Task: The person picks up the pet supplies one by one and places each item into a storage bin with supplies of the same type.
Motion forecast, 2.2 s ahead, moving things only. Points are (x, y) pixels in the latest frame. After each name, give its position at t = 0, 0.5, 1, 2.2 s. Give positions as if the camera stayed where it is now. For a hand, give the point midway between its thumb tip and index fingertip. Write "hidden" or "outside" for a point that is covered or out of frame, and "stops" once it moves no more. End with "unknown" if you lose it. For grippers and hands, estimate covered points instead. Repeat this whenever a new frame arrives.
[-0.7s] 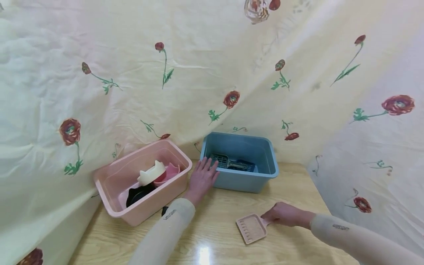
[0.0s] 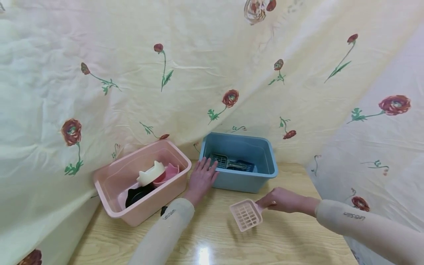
pink litter scoop: (247, 214) (241, 189) (231, 154) (231, 139)
right hand: (268, 208) (264, 187) (251, 158) (246, 143)

